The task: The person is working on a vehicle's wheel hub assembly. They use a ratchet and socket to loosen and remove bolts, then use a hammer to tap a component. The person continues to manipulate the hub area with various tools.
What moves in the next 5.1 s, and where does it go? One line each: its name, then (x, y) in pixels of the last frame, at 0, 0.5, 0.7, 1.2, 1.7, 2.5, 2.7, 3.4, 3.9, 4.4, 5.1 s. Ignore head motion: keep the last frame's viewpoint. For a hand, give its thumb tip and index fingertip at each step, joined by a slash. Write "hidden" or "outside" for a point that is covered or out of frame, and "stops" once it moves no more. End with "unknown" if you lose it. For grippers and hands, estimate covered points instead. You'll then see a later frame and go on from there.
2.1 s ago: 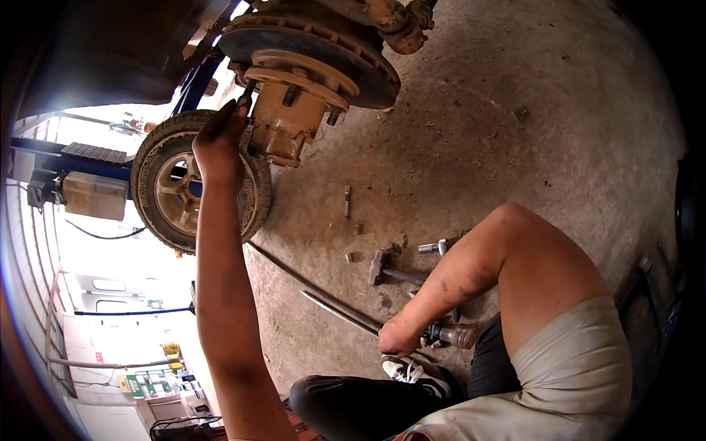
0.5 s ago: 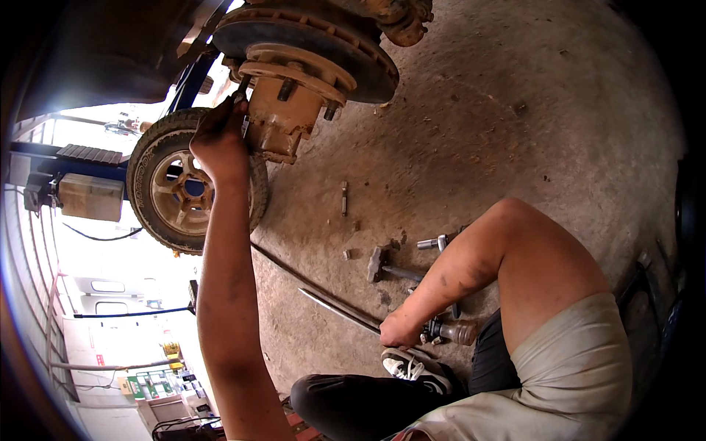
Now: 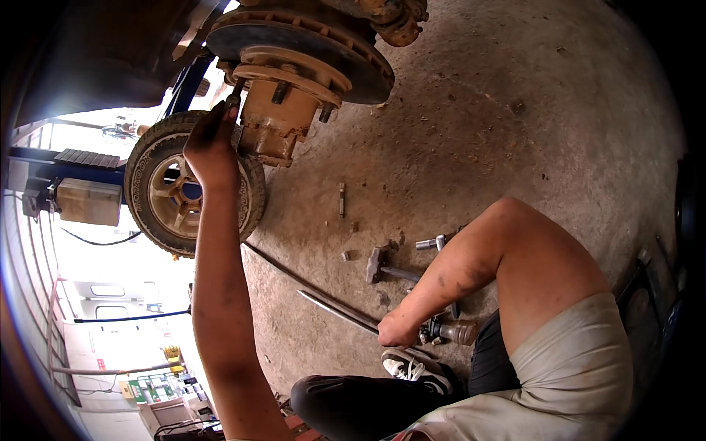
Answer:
ratchet wrench with socket: (441, 245) (441, 245) (441, 245) (441, 245) (441, 245) (441, 245) (441, 245) (441, 245) (441, 245) (441, 245) (451, 262)
metal lug nut: (233, 100) (232, 100) (233, 100) (232, 101) (232, 101) (225, 108) (237, 96) (235, 98) (249, 92) hidden hidden
left hand: (233, 110)/(224, 105) (232, 112)/(224, 108) (230, 111)/(225, 105) (232, 108)/(230, 107) (233, 108)/(227, 106) (232, 119)/(225, 121) (231, 102)/(242, 106) (230, 106)/(237, 114) (259, 207)/(273, 206) (306, 244)/(304, 245) (309, 242)/(307, 243)

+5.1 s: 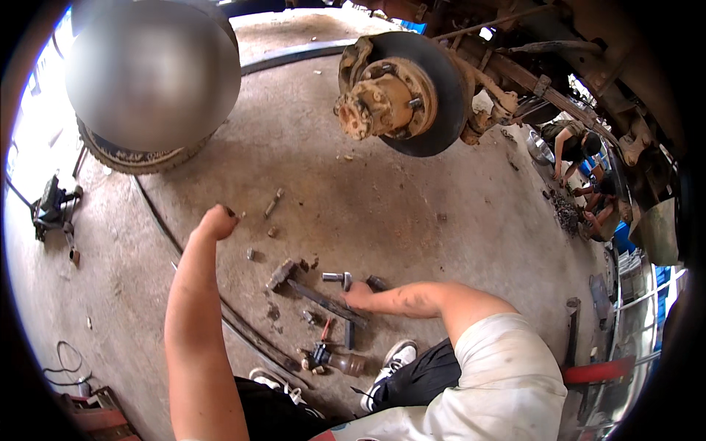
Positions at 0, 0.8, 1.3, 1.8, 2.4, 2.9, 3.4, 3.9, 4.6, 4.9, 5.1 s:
ratchet wrench with socket: (349, 304) (358, 250) (365, 244) (373, 182) (371, 131) (374, 121) (380, 155) (370, 135) (393, 140) (396, 144) (389, 148)
left hand: (238, 218)/(231, 219) (337, 189)/(328, 212) (307, 151)/(319, 181) (355, 70)/(339, 87) (327, 69)/(332, 78) (319, 60)/(325, 70) (338, 67)/(329, 85) (316, 62)/(323, 77) (345, 86)/(332, 75) (338, 87)/(339, 80) (340, 90)/(344, 80)
right hand: (340, 294)/(349, 296) (330, 225)/(332, 234) (335, 209)/(332, 224) (341, 127)/(346, 128) (415, 150)/(390, 135) (456, 154)/(446, 130) (415, 204)/(425, 189) (440, 168)/(450, 143) (406, 177)/(397, 171) (400, 171)/(407, 164) (387, 181)/(391, 178)

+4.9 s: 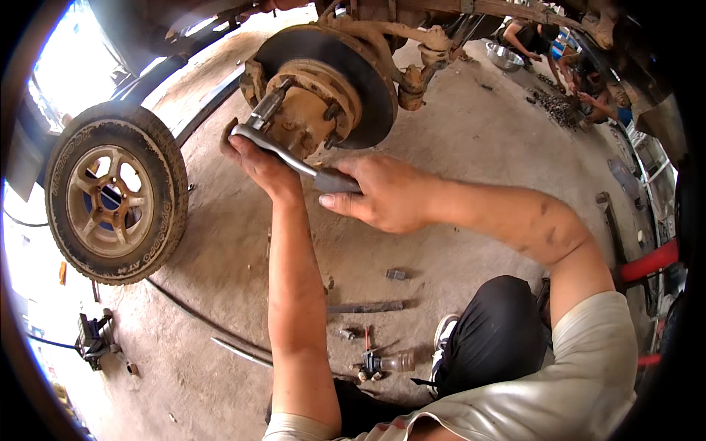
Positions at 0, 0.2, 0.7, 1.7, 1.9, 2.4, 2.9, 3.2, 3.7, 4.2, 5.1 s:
ratchet wrench with socket: (312, 173) (307, 182) (317, 172) (303, 131) (309, 177) (311, 129) (313, 173) (299, 151) (314, 173) (322, 177) (325, 178)
left hand: (232, 139)/(237, 124) (233, 144)/(239, 124) (228, 138)/(245, 120) (224, 140)/(244, 121) (219, 141)/(235, 121) (225, 139)/(252, 122) (219, 138)/(238, 126) (222, 137)/(247, 125) (219, 139)/(237, 123) (220, 141)/(239, 123) (239, 155)/(254, 129)
right hand: (331, 198)/(340, 180) (325, 213)/(334, 199) (343, 217)/(347, 184) (316, 167)/(345, 163) (340, 212)/(327, 165) (348, 174)/(358, 156) (344, 203)/(328, 162) (351, 188)/(343, 152) (346, 206)/(338, 174) (350, 210)/(340, 171) (353, 208)/(347, 174)

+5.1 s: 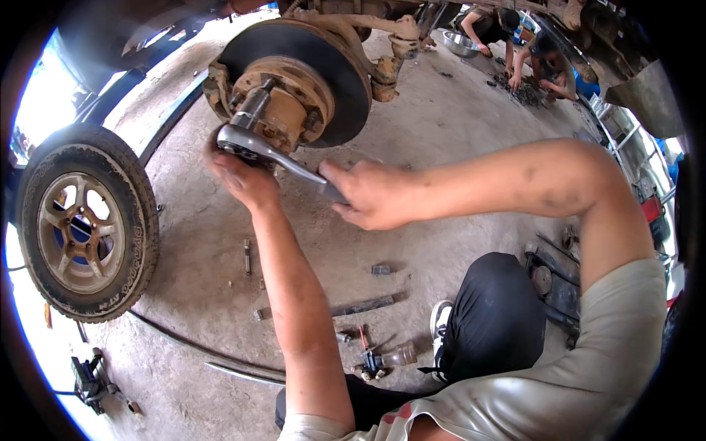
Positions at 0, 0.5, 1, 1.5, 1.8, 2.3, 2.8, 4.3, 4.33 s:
ratchet wrench with socket: (311, 178) (320, 170) (295, 140) (298, 117) (294, 177) (302, 172) stops
left hand: (217, 163)/(229, 134) (228, 166)/(225, 143) (239, 156)/(234, 146) (235, 158)/(238, 144) (222, 158)/(223, 147) stops
right hand: (346, 206)/(334, 171) (355, 203)/(354, 178) (340, 168)/(348, 150) (327, 143)/(344, 118) (309, 208)/(314, 184) (320, 201)/(323, 171) (321, 199)/(330, 175) (316, 195)/(320, 169) (316, 196)/(320, 170)

